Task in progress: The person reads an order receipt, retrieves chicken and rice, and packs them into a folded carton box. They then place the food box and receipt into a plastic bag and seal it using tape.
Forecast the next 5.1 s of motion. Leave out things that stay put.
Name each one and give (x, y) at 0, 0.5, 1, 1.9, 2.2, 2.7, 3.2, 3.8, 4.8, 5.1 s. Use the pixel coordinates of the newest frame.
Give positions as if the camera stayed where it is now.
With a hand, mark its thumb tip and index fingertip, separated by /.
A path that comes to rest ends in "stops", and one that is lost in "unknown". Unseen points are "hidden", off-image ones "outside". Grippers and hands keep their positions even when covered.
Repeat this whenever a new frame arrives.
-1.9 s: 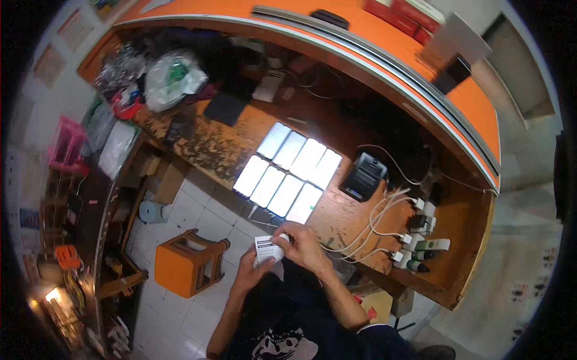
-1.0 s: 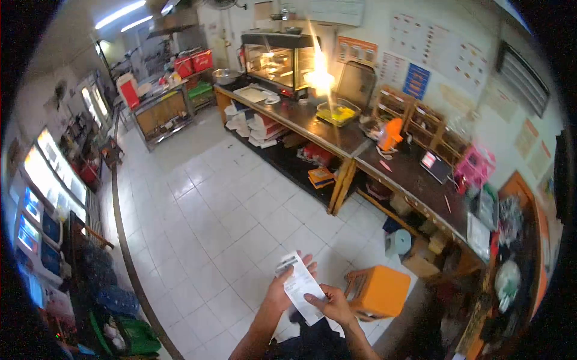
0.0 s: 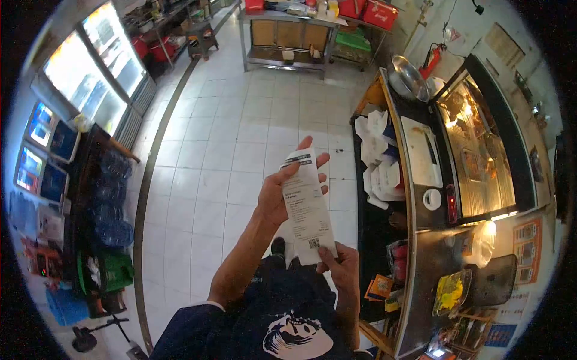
white paper order receipt: (307, 207) (318, 26) (281, 3) outside outside outside outside outside (365, 7) (369, 7)
red and white carton food box: outside outside outside outside outside outside outside (364, 5) outside outside
left hand: (293, 165)/(306, 143) (308, 7)/(312, 9) outside outside outside outside outside outside outside/(350, 1) outside/(353, 0)
right hand: (319, 248)/(316, 249) (332, 41)/(330, 47) (293, 13)/(294, 16) outside outside outside outside outside outside outside

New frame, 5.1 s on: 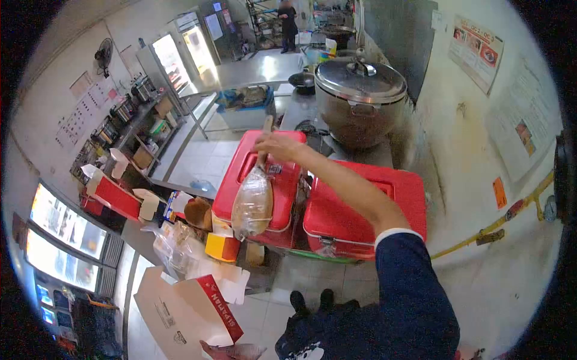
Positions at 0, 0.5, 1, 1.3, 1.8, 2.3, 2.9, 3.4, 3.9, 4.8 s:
white paper order receipt: (242, 352) (223, 319) (229, 321) (228, 336) (231, 326) (231, 320) (234, 337) (231, 354) outside hidden
red and white carton food box: (191, 315) (194, 270) (194, 269) (184, 293) (189, 276) (195, 266) (187, 290) (178, 317) (178, 355) hidden
red cooler lid: (365, 202) (365, 202) (376, 133) (373, 129) (373, 129) (373, 129) (371, 130) (378, 177) (372, 220) (372, 220)
white wrapped rice ball: hidden hidden (396, 226) (396, 226) (395, 225) (395, 225) (384, 107) (383, 216) outside hidden
left hand: (200, 335)/(203, 327) (185, 297)/(195, 287) (190, 297)/(199, 290) (187, 319)/(195, 310) (194, 307)/(195, 299) (192, 294)/(202, 287) (193, 321)/(194, 312) (183, 340)/(191, 332) outside unknown
right hand: (271, 153)/(257, 152) (362, 241)/(349, 205) (385, 109)/(381, 98) (356, 155)/(359, 142) (349, 203)/(350, 180) (391, 235)/(400, 214) (378, 114)/(386, 84) (376, 223)/(396, 175) outside unknown

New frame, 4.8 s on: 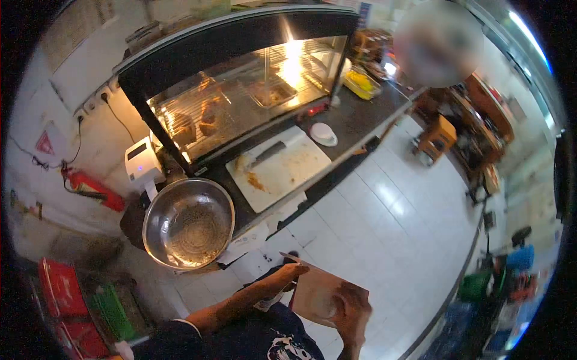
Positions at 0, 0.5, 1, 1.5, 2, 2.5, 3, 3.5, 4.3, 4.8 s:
white paper order receipt: (270, 299) (333, 177) (338, 150) (315, 222) (220, 298) (213, 308) (164, 315) (195, 170) (377, 136) (334, 138)
red and white carton food box: (326, 295) (366, 163) (354, 124) stops
white wrapped rice ball: (330, 303) hidden hidden hidden hidden hidden hidden hidden (354, 127) (354, 127)
left hand: (306, 266)/(308, 274) (343, 148)/(348, 157) (338, 132)/(328, 137) (288, 222)/(283, 224) (196, 299)/(197, 299) (191, 309)/(195, 309) (153, 306)/(155, 311) (203, 161)/(196, 160) (370, 133)/(372, 118) (352, 128)/(353, 120)
right hand: (336, 300)/(344, 292) (373, 159)/(376, 154) (360, 119)/(358, 116) (335, 112)/(333, 112) (237, 158)/(238, 156) (159, 179)/(155, 177) (150, 175)/(146, 167) (241, 154)/(229, 147) (349, 120)/(336, 123) (341, 88)/(325, 91)

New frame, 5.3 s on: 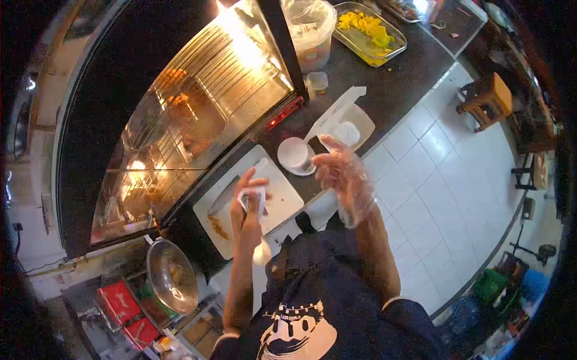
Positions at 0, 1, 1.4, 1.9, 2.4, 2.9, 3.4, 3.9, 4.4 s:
white paper order receipt: (256, 216) (176, 234) (174, 261) (162, 245) (232, 309) (212, 259) (204, 116) (234, 94) (276, 71)
red and white carton food box: (343, 127) (343, 127) (343, 127) (343, 127) (343, 127) (343, 127) (343, 127) (343, 127) (354, 110)
fried chicken piece: hidden hidden hidden hidden hidden hidden (399, 152) (354, 106) (365, 101)
food warmer sliding glass door: (194, 117) (194, 117) (194, 117) (194, 117) (194, 117) (194, 117) (174, 137) (200, 103) (218, 77)
left hand: (257, 188)/(255, 172) (138, 244)/(144, 208) (133, 274)/(131, 239) (127, 267)/(128, 231) (228, 318)/(223, 303) (213, 268)/(212, 251) (200, 125)/(195, 110) (242, 99)/(243, 83) (268, 81)/(276, 59)
right hand: (341, 151)/(327, 141) (223, 226)/(190, 202) (218, 259)/(224, 249) (217, 241)/(216, 235) (212, 69)/(206, 58) (202, 71)/(197, 59) (399, 157)/(400, 146) (352, 125)/(354, 100) (358, 127)/(355, 107)

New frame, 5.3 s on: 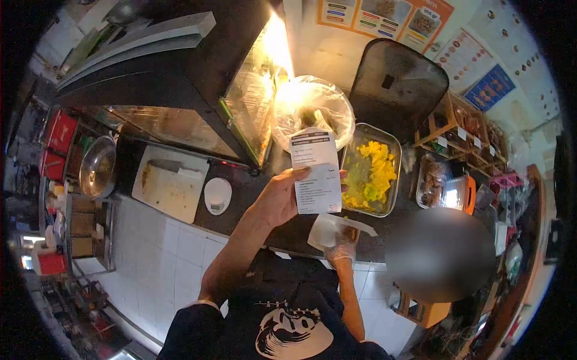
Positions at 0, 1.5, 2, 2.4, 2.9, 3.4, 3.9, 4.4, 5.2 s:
white paper order receipt: (316, 174) (318, 184) (355, 197) (370, 178) (366, 167) (348, 166) (353, 162) (331, 185) (354, 265)
left hand: (308, 167)/(331, 163) (312, 168)/(333, 170) (365, 164)/(368, 159) (374, 173)/(369, 161) (369, 155)/(369, 142) (345, 153)/(350, 142) (351, 150)/(356, 139) (327, 178)/(334, 164) (359, 257)/(363, 257)
right hand: (329, 247)/(339, 228) (354, 272)/(355, 268) (498, 156)/(498, 157) (486, 135)/(488, 135) (490, 130)/(492, 130) (493, 129)/(495, 128) (495, 137)/(495, 133) (448, 203)/(440, 200) (354, 291)/(356, 282)

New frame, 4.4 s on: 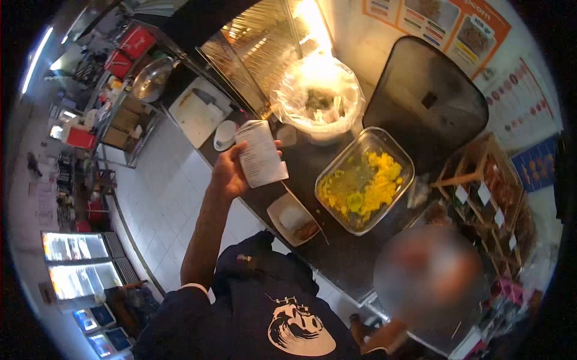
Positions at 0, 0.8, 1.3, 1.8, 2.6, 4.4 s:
white paper order receipt: (261, 154) (274, 254) (365, 265) stops
small pink marker: (406, 310) (406, 310) (406, 310) (408, 306) (368, 271) (376, 275)
left hand: (245, 140)/(270, 136) (274, 247)/(281, 251) (371, 263)/(374, 256) (353, 277)/(367, 266) (352, 274)/(368, 256) (207, 172)/(212, 157)
right hand: (390, 256)/(388, 248) (259, 278)/(269, 273) (352, 280)/(355, 282) (406, 309)/(412, 307) (367, 271)/(365, 274) (214, 231)/(217, 215)

